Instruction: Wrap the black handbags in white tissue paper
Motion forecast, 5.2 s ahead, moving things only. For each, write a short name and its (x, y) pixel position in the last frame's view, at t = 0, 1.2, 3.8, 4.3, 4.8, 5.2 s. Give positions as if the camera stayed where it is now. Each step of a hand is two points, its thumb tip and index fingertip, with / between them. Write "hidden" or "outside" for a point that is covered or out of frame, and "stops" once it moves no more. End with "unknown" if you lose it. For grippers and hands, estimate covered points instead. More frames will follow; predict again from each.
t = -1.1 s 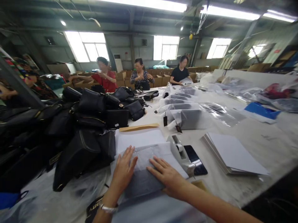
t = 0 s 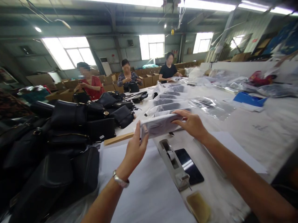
tissue-wrapped black handbag: (162, 125) (181, 125) hidden hidden hidden hidden
black handbag with wrist strap: (42, 185) (42, 185) (42, 185) (42, 185) (45, 192) (64, 202)
left hand: (147, 135)/(138, 122) (171, 125)/(165, 117) unknown
right hand: (173, 120)/(172, 112) (186, 115)/(186, 113) unknown

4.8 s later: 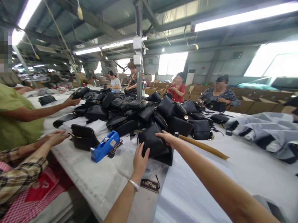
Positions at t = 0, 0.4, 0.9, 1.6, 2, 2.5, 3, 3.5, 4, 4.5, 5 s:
black handbag with wrist strap: (153, 141) (181, 157) outside (206, 205) (203, 198) (201, 190) stops
white tissue paper sheet: (193, 192) (193, 192) (193, 192) (193, 192) (193, 192) (193, 192) (193, 192) (193, 192) (193, 192) (198, 160) (200, 160)
left hand: (148, 149)/(145, 143) (141, 145)/(140, 132) (177, 215)/(185, 184) (162, 193)/(165, 186) unknown
right hand: (156, 133)/(162, 129) (199, 145)/(190, 128) (264, 204)/(227, 171) (212, 180)/(204, 175) (229, 213)/(235, 198) (226, 202)/(228, 188) outside outside (216, 165)/(211, 164) (204, 153)/(201, 153) (204, 154)/(205, 153)

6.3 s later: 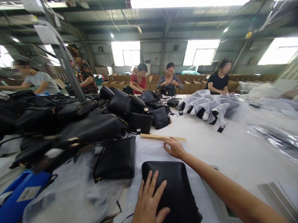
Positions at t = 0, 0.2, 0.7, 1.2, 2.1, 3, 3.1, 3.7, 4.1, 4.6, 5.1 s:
black handbag with wrist strap: (169, 191) (170, 194) (171, 198) (170, 198) (175, 221) stops
white tissue paper sheet: (161, 155) (162, 157) outside outside (174, 193) (176, 212) (178, 214) outside outside outside outside
left hand: (161, 208)/(166, 182) (157, 186)/(160, 169) (160, 163)/(160, 163) (162, 170)/(162, 171) (141, 188)/(151, 180) outside/(160, 207) outside/(173, 202) outside outside outside unknown
right hand: (165, 146)/(164, 146) (168, 150)/(166, 150) (184, 183)/(180, 173) (193, 207)/(191, 187) (193, 200)/(177, 185) outside/(191, 218) outside/(191, 217) outside outside outside outside

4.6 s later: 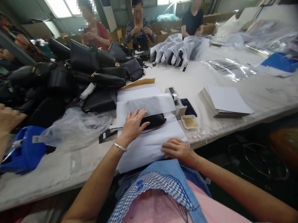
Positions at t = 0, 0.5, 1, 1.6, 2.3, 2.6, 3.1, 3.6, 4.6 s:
white tissue paper sheet: (149, 136) (148, 136) (148, 133) (148, 137) (149, 136) (149, 135) (148, 135) (143, 114) (146, 114)
right hand: (166, 155)/(162, 150) (163, 152)/(163, 153) (185, 125)/(184, 119) (170, 159)/(163, 146) (163, 153)/(161, 150) (162, 154)/(159, 152) (159, 140)/(157, 142) (151, 107)/(151, 109) (152, 101)/(152, 101)

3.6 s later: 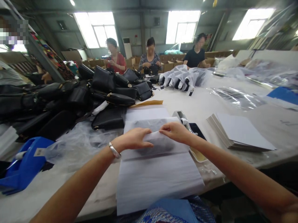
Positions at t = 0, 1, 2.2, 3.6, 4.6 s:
left hand: (152, 143)/(151, 136) (144, 127)/(149, 122) (157, 140)/(159, 131) stops
right hand: (161, 131)/(160, 133) (161, 124)/(162, 124) (201, 137)/(199, 136) (161, 125)/(163, 122) (195, 129)/(193, 130)

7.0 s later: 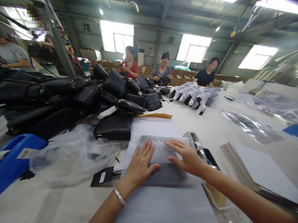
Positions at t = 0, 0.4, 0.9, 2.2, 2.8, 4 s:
black handbag with wrist strap: (161, 161) (159, 155) (161, 128) (216, 114) stops
black handbag with gold zipper: (114, 126) (114, 126) (114, 126) (114, 126) (122, 131) (159, 156)
white tissue paper sheet: (161, 161) (161, 155) (163, 128) (216, 111) stops
left hand: (157, 161)/(155, 144) (146, 158)/(144, 141) (148, 136)/(135, 124) (111, 118)/(106, 112) (110, 134)/(104, 128) (119, 155)/(113, 146)
right hand: (169, 158)/(164, 143) (178, 173)/(164, 155) (175, 126)/(173, 116) (183, 122)/(179, 118) (137, 121)/(131, 128) (172, 138)/(163, 134)

